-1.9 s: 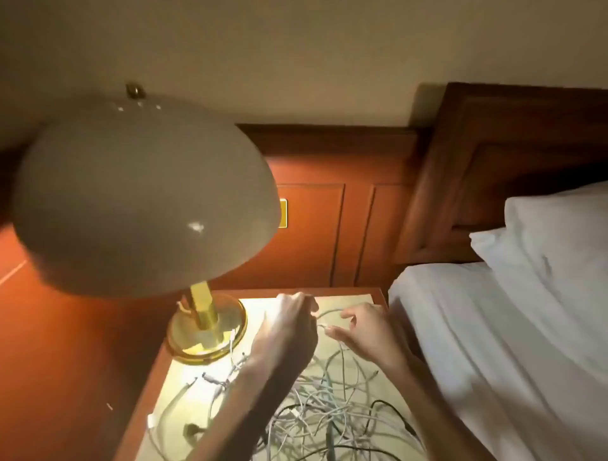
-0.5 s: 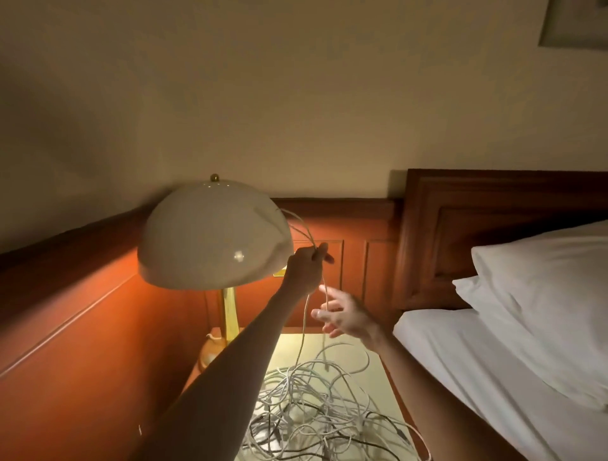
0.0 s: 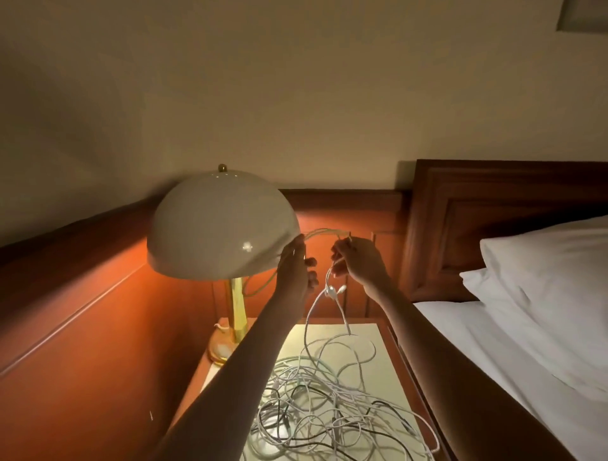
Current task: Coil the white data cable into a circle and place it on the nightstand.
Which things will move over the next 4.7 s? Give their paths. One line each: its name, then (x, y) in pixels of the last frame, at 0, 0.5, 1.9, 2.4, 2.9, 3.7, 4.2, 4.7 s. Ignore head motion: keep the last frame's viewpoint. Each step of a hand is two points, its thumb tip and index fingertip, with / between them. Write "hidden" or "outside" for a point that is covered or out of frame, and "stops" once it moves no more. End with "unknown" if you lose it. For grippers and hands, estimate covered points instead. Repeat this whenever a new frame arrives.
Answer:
white data cable: (321, 234) (322, 220) (320, 318) (321, 409) (361, 390) (291, 413) outside (302, 417)
left hand: (302, 241)/(309, 240) (333, 318)/(325, 305) (261, 354)/(286, 368) (279, 359)/(315, 375) (264, 365)/(306, 381) (293, 337)/(309, 326) (328, 452)/outside (305, 355)/(328, 379)
right hand: (338, 244)/(332, 255) (340, 238)/(336, 247) (340, 279)/(385, 357) (314, 353)/(288, 331) (330, 333)/(310, 338) (300, 445)/(287, 440) (324, 427)/(326, 408) (320, 445)/(318, 445)

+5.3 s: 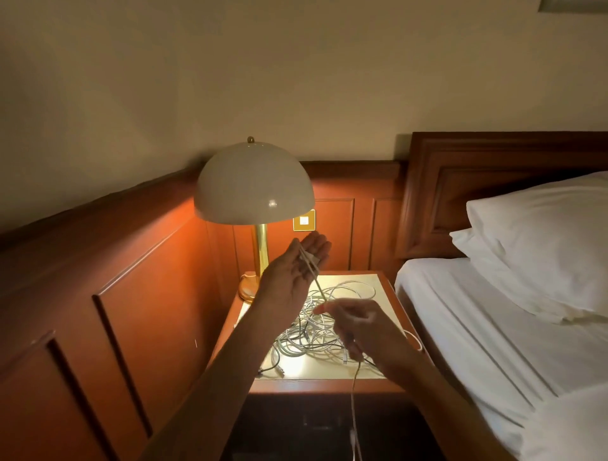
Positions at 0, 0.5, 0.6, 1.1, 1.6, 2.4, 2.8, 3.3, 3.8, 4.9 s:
white data cable: (315, 276) (337, 290) (331, 285) (343, 304) (322, 284) (309, 286) (344, 307) (340, 298) (334, 305) (344, 305)
left hand: (302, 239)/(319, 236) (336, 274)/(348, 309) (333, 261)/(346, 286) (341, 292)/(346, 307) (314, 262)/(330, 260) (297, 274)/(309, 261) (351, 287)/(356, 307) (348, 285)/(336, 306) (342, 280)/(333, 300) (341, 280)/(339, 301)
right hand: (328, 306)/(317, 314) (354, 260)/(360, 262) (349, 260)/(351, 273) (349, 304)/(356, 301) (329, 313)/(319, 314) (345, 337)/(341, 333) (345, 319)/(338, 317) (345, 278)/(343, 285) (348, 289)/(336, 287) (356, 287)/(351, 287)

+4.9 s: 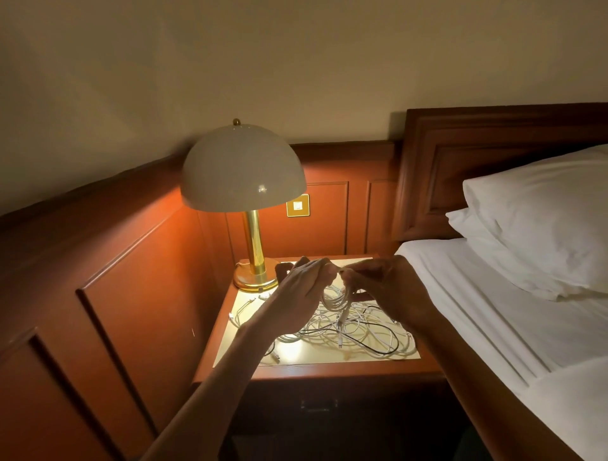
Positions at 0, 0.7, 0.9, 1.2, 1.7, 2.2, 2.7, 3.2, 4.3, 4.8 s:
white data cable: (334, 291) (339, 316) (343, 326) (345, 317) (335, 314) (330, 309) (332, 306) (335, 296) (333, 293) (333, 301)
left hand: (330, 265)/(328, 286) (320, 311)/(326, 296) (321, 331)/(319, 297) (343, 300)/(347, 311) (328, 290)/(328, 290) (327, 291)/(324, 308) (324, 288)/(323, 306) (326, 277)/(329, 302) (323, 273)/(323, 292) (320, 282)/(328, 300)
right hand: (346, 272)/(341, 272) (348, 300)/(343, 295) (355, 305)/(342, 294) (346, 296)/(345, 294) (341, 315)/(339, 295) (327, 307)/(331, 284) (349, 288)/(344, 283) (353, 300)/(347, 286) (339, 299)/(333, 290) (336, 297)/(339, 308)

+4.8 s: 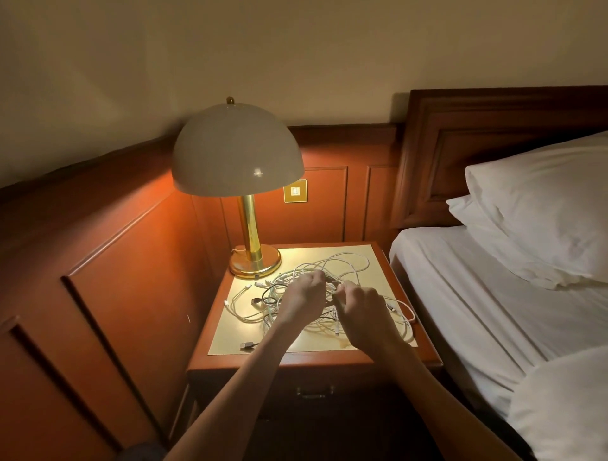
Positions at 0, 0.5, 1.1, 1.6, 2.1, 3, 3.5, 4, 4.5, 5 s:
white data cable: (331, 289) (333, 293) (332, 293) (332, 292) (349, 297) (441, 329) (409, 336) stops
white data cable: hidden hidden hidden hidden hidden (397, 314) (385, 278) (382, 277) (374, 272) (366, 261)
left hand: (318, 270)/(326, 289) (337, 275)/(339, 292) (329, 265)/(330, 288) (328, 264)/(330, 286) (347, 274)/(349, 290) (410, 329)/(411, 333) (387, 281)/(384, 286) (383, 284)/(382, 285) (379, 272)/(378, 275) (375, 252)/(374, 255)
right hand: (333, 285)/(337, 296) (341, 290)/(341, 303) (341, 293)/(340, 312) (344, 296)/(339, 319) (359, 305)/(355, 327) (454, 333)/(451, 330) (416, 332)/(417, 331) (396, 324)/(401, 315) (398, 346)/(402, 319) (389, 314)/(405, 277)

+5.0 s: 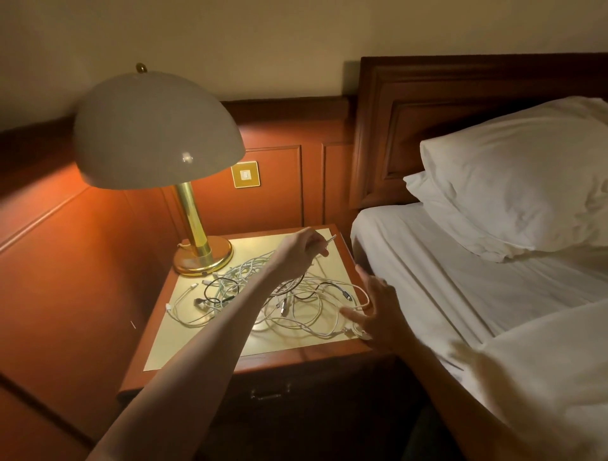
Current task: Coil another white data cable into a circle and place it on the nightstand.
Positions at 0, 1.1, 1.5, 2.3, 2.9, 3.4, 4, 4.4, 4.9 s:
white data cable: (313, 252) (289, 118) (279, 123) (276, 98) (250, 186) (202, 262) (198, 274) (180, 340) (249, 241)
left hand: (323, 242)/(322, 245) (269, 190)/(275, 196) (244, 129)/(252, 134) (227, 60)/(228, 48) (160, 247)/(176, 252) (79, 221)/(101, 227) (75, 203)/(100, 221) (93, 200)/(123, 221) (134, 306)/(153, 342)
right hand: (340, 308)/(356, 266) (280, 107)/(276, 116) (304, 140)/(300, 145) (300, 134)/(282, 141) (274, 150)/(267, 173) (263, 308)/(246, 288) (302, 188)/(276, 168) (157, 210)/(140, 240) (208, 178)/(197, 196)

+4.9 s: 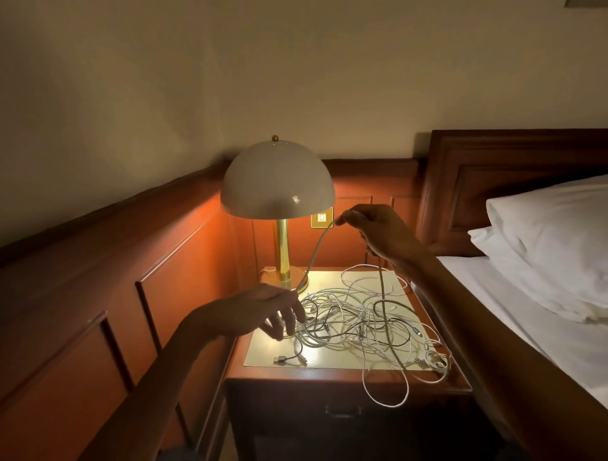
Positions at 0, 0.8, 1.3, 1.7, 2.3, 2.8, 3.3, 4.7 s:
white data cable: (375, 257) (304, 297) (311, 277) (302, 295) (304, 279) (309, 285) (322, 277) (330, 309)
left hand: (296, 291)/(302, 320) (293, 246)/(300, 235) (307, 273)/(312, 283) (292, 247)/(305, 258) (298, 250)/(306, 250) (294, 238)/(306, 239) (319, 269)/(324, 276) (312, 295)/(319, 283)
right hand: (349, 212)/(338, 224) (312, 303)/(303, 310) (318, 262)/(316, 267) (318, 310)/(309, 313) (319, 282)/(306, 289) (329, 300)/(316, 308) (341, 258)/(339, 262) (339, 337)/(325, 323)

